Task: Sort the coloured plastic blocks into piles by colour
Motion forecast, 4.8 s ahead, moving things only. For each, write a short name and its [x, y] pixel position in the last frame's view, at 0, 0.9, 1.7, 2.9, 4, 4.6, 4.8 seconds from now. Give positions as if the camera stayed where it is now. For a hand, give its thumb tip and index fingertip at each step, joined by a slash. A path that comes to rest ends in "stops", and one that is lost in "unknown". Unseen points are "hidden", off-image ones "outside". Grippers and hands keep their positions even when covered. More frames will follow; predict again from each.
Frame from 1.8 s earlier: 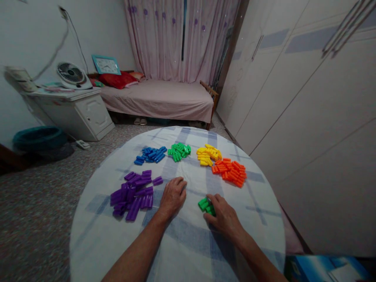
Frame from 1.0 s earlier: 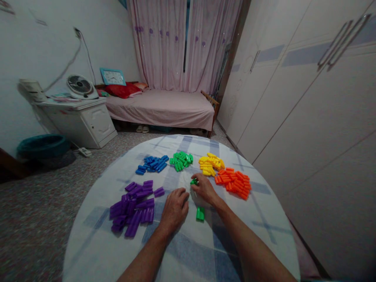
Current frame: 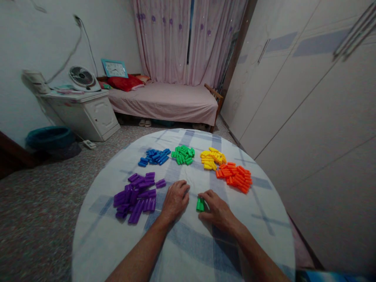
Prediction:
green plastic block: [200, 204] [192, 159] hidden hidden hidden hidden hidden
pile of orange blocks: [236, 175] [236, 175] [236, 175] [234, 175] [230, 176] [227, 179] [227, 179]
right hand: [203, 215]/[198, 198] [193, 159]/[193, 155] [234, 185]/[230, 181] [248, 183]/[248, 178] [235, 183]/[234, 176] [227, 185]/[223, 182] [234, 181]/[230, 177]

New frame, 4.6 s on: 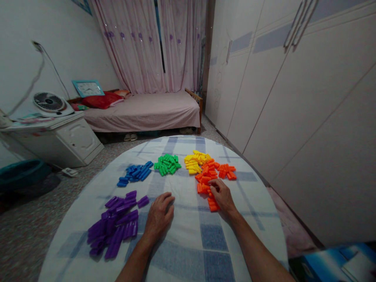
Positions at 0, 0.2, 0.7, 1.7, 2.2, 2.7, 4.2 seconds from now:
pile of orange blocks: [211, 180] [212, 180] [210, 178] [195, 189] [189, 193] stops
pile of purple blocks: [115, 223] [115, 223] [115, 223] [115, 223] [115, 223] [108, 222] [164, 202]
right hand: [212, 187]/[208, 184] [218, 181]/[214, 178] [225, 163]/[221, 162] [197, 180]/[196, 176] [204, 179]/[200, 178] [205, 180]/[203, 179] [204, 183]/[200, 180]

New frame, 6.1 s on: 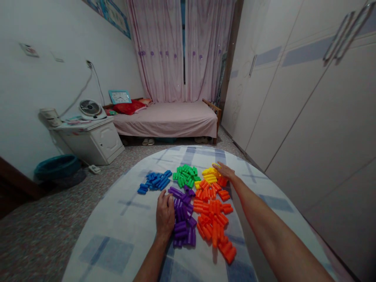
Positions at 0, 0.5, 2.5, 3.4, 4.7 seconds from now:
pile of yellow blocks: [210, 175] [204, 179] [205, 197] stops
pile of blue blocks: [156, 181] [156, 181] [156, 181] [169, 186] [176, 190]
pile of green blocks: [186, 175] [186, 175] [186, 175] [186, 175] [196, 174]
left hand: [170, 197]/[173, 194] [171, 197]/[173, 193] [145, 181]/[145, 177] [171, 182]/[175, 180] [194, 175]/[194, 168]
right hand: [214, 165]/[217, 163] [207, 175]/[206, 171] [243, 197]/[239, 193] [238, 198]/[236, 196] [238, 199]/[234, 197]

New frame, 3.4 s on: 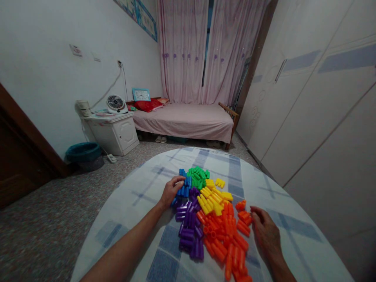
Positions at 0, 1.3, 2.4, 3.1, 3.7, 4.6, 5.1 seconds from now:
pile of blue blocks: [183, 186] [194, 192] [194, 192] [194, 192] [194, 192] hidden hidden
pile of green blocks: [199, 177] [209, 179] [211, 192] [210, 191] [211, 192] hidden hidden
heap of mixed-colour blocks: hidden hidden hidden hidden hidden [209, 223] [214, 231]
left hand: [184, 183]/[187, 181] [206, 179]/[206, 172] [221, 185]/[217, 178] [209, 198]/[215, 194] [206, 186]/[203, 183] [175, 202]/[175, 195] [202, 201]/[201, 193]
right hand: [254, 213]/[251, 209] [254, 213]/[249, 210] [255, 213]/[250, 209] [255, 214]/[249, 209] [255, 214]/[249, 209] [245, 217]/[246, 208] [230, 212]/[227, 203]

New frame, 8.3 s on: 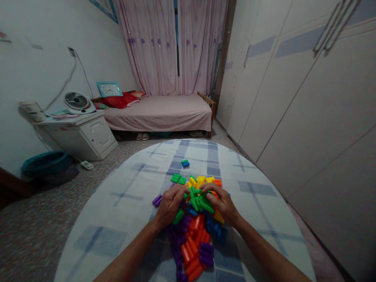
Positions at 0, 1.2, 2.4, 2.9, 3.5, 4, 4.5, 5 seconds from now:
left hand: [184, 188]/[190, 194] [177, 167]/[179, 163] [185, 248]/[187, 220] [185, 257]/[180, 219] [157, 213]/[159, 202] [170, 200]/[169, 193] [209, 203]/[212, 196] [186, 263]/[182, 228]
right hand: [207, 192]/[204, 192] [190, 162]/[188, 162] [194, 247]/[190, 218] [193, 249]/[187, 221] [225, 209]/[230, 197] [210, 209]/[213, 198] [213, 210]/[214, 198] [202, 277]/[204, 234]

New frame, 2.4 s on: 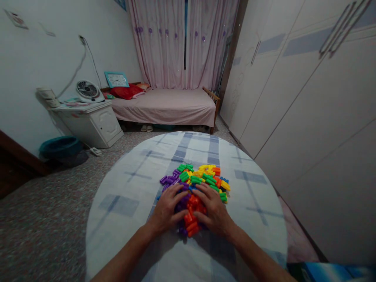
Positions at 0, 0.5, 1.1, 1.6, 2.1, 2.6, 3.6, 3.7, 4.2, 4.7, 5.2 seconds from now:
left hand: [187, 212]/[189, 193] [186, 221]/[183, 194] [164, 188]/[165, 181] [176, 178]/[174, 174] [208, 181]/[211, 176] [187, 225]/[185, 199] unknown
right hand: [194, 212]/[192, 191] [193, 216]/[189, 195] [221, 188]/[226, 180] [209, 188]/[211, 181] [210, 188]/[212, 180] [199, 235]/[202, 205] [222, 178]/[222, 171] [215, 177]/[214, 171] [208, 177]/[206, 170] [217, 163]/[215, 160] [210, 163]/[206, 162]

